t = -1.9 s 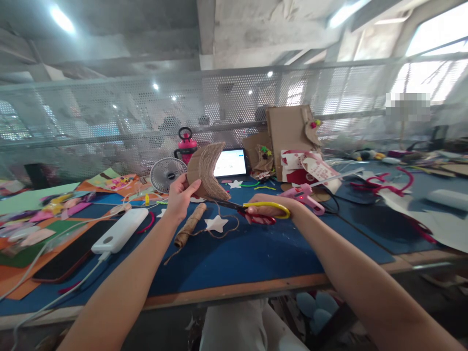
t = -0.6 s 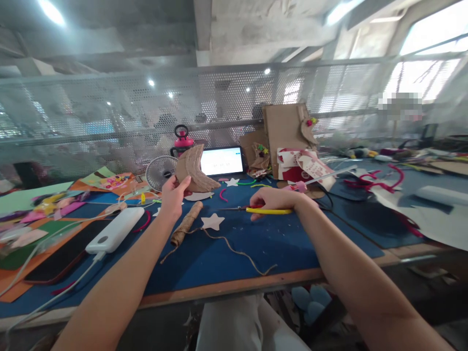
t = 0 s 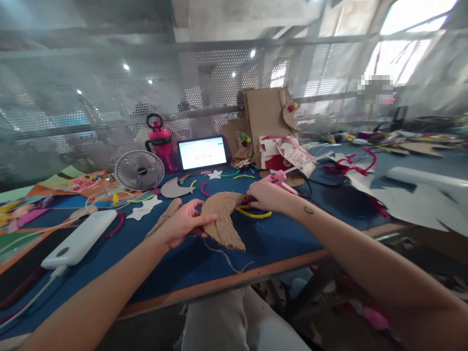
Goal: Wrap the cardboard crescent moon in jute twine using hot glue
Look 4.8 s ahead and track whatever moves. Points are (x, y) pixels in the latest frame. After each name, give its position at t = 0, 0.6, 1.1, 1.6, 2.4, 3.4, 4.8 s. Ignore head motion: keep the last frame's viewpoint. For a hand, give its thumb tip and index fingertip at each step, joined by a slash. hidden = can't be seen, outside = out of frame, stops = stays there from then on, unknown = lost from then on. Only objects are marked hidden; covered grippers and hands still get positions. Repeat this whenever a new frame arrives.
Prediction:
twine-covered cardboard crescent moon: (221, 218) (226, 233) (218, 242) (212, 251) (213, 238) (215, 237) (217, 236)
loose strand of jute twine: (227, 258) (231, 269) (201, 238) (202, 252) (205, 245) hidden hidden
left hand: (219, 216)/(213, 208) (224, 230)/(217, 222) (207, 241)/(196, 242) (213, 218)/(211, 218) (215, 217)/(217, 220) (212, 225)/(218, 223) (216, 230)/(220, 218)
right hand: (247, 204)/(254, 202) (254, 264)/(253, 271) (225, 225)/(227, 225) (221, 219)/(219, 220) (231, 217)/(225, 216) (231, 216)/(224, 220) (232, 218)/(227, 216)

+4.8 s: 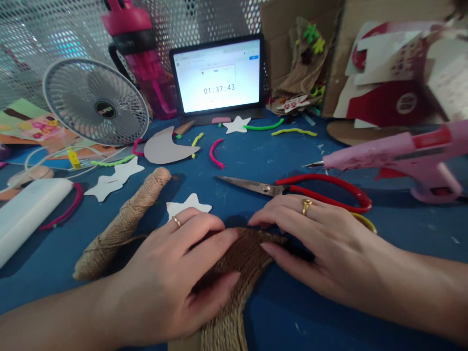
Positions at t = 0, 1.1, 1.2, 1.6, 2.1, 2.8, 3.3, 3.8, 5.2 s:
twine-covered cardboard crescent moon: (230, 288) (229, 286) (229, 287) (228, 289) (228, 291) (225, 294) (225, 299) (216, 310) (221, 314)
loose strand of jute twine: hidden hidden hidden hidden hidden hidden hidden (187, 326) outside
left hand: (227, 264)/(241, 235) (235, 265)/(248, 237) (230, 265)/(245, 236) (223, 264)/(234, 248) (224, 262)/(232, 253) (224, 265)/(230, 254) (222, 264)/(227, 255) (213, 247)/(219, 251) (226, 278)/(234, 251)
right hand: (269, 238)/(256, 228) (269, 236)/(249, 233) (269, 236)/(249, 233) (268, 236)/(250, 233) (267, 239)/(250, 234) (277, 237)/(242, 237) (275, 237)/(238, 237) (272, 239)/(236, 229) (314, 201)/(317, 195)

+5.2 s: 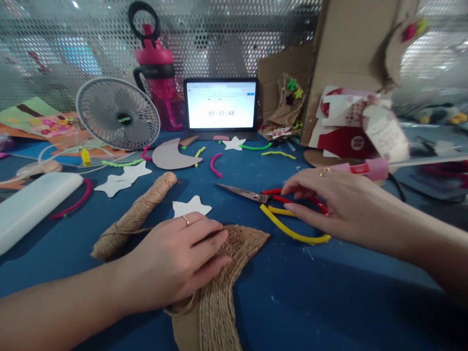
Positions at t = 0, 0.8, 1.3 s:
twine-covered cardboard crescent moon: (218, 285) (222, 286) (228, 275)
pink hot glue gun: (362, 172) (352, 175) (330, 197)
loose strand of jute twine: (179, 310) (187, 305) (192, 298)
left hand: (223, 259)/(230, 240) (235, 259)/(243, 245) (238, 256)/(242, 248)
right hand: (289, 204)/(292, 201) (336, 191)/(347, 195) (318, 223)/(306, 216)

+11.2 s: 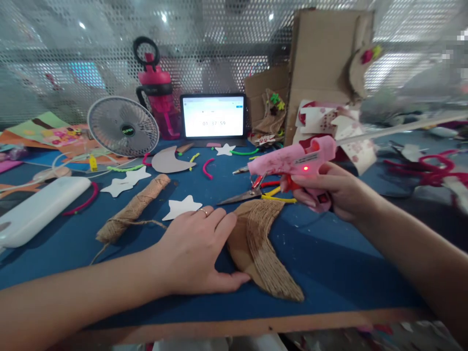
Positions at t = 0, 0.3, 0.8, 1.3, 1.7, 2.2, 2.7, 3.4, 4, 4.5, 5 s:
twine-covered cardboard crescent moon: (256, 246) (268, 246) (275, 248) (262, 231) (263, 252) (258, 252) (259, 253) (270, 251) (272, 248) stops
pink hot glue gun: (298, 164) (313, 155) (317, 154) (316, 153) (316, 165) (311, 193) (309, 199) (313, 203) (306, 220) (298, 227) (299, 227)
loose strand of jute twine: (150, 223) (150, 223) (150, 223) (150, 223) (228, 219) (235, 216) (235, 215) (240, 219) (240, 227) stops
left hand: (247, 280)/(232, 228) (263, 288)/(258, 215) (270, 293)/(267, 204) (266, 267)/(248, 192) (247, 241)/(239, 205) (231, 217)/(229, 218) (229, 212)/(235, 208) (237, 219)/(246, 212) (238, 223)/(242, 221) stops
right hand: (290, 179)/(284, 190) (301, 167)/(295, 179) (306, 168)/(300, 180) (307, 167)/(300, 179) (311, 181)/(303, 194) (309, 215)/(306, 219) (303, 222)/(312, 225) (310, 226)/(319, 229) (305, 246)/(308, 239) (297, 248)/(319, 254) (296, 250)/(333, 258)

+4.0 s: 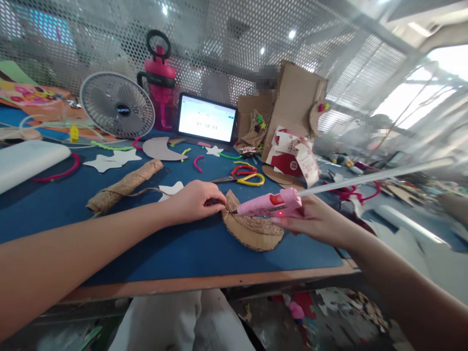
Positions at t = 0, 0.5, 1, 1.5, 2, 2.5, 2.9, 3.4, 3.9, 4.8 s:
pink hot glue gun: (273, 205) (268, 209) (269, 208) (270, 209) (272, 210) (278, 213) (284, 216) (281, 206) (294, 200) (299, 209)
left hand: (224, 207)/(226, 207) (224, 206)/(226, 207) (224, 205)/(226, 206) (224, 206)/(226, 207) (224, 205)/(227, 207) (224, 205)/(227, 206) (225, 205)/(227, 207) (225, 206)/(227, 208) (222, 209)/(223, 206) (226, 216)/(226, 218)
right hand: (272, 220)/(273, 219) (267, 220)/(278, 229) (266, 220)/(286, 230) (270, 220)/(289, 230) (272, 221)/(294, 234) (279, 226)/(297, 238) (286, 230)/(318, 242) (288, 217)/(325, 227) (282, 210)/(274, 220) (291, 217)/(277, 228)

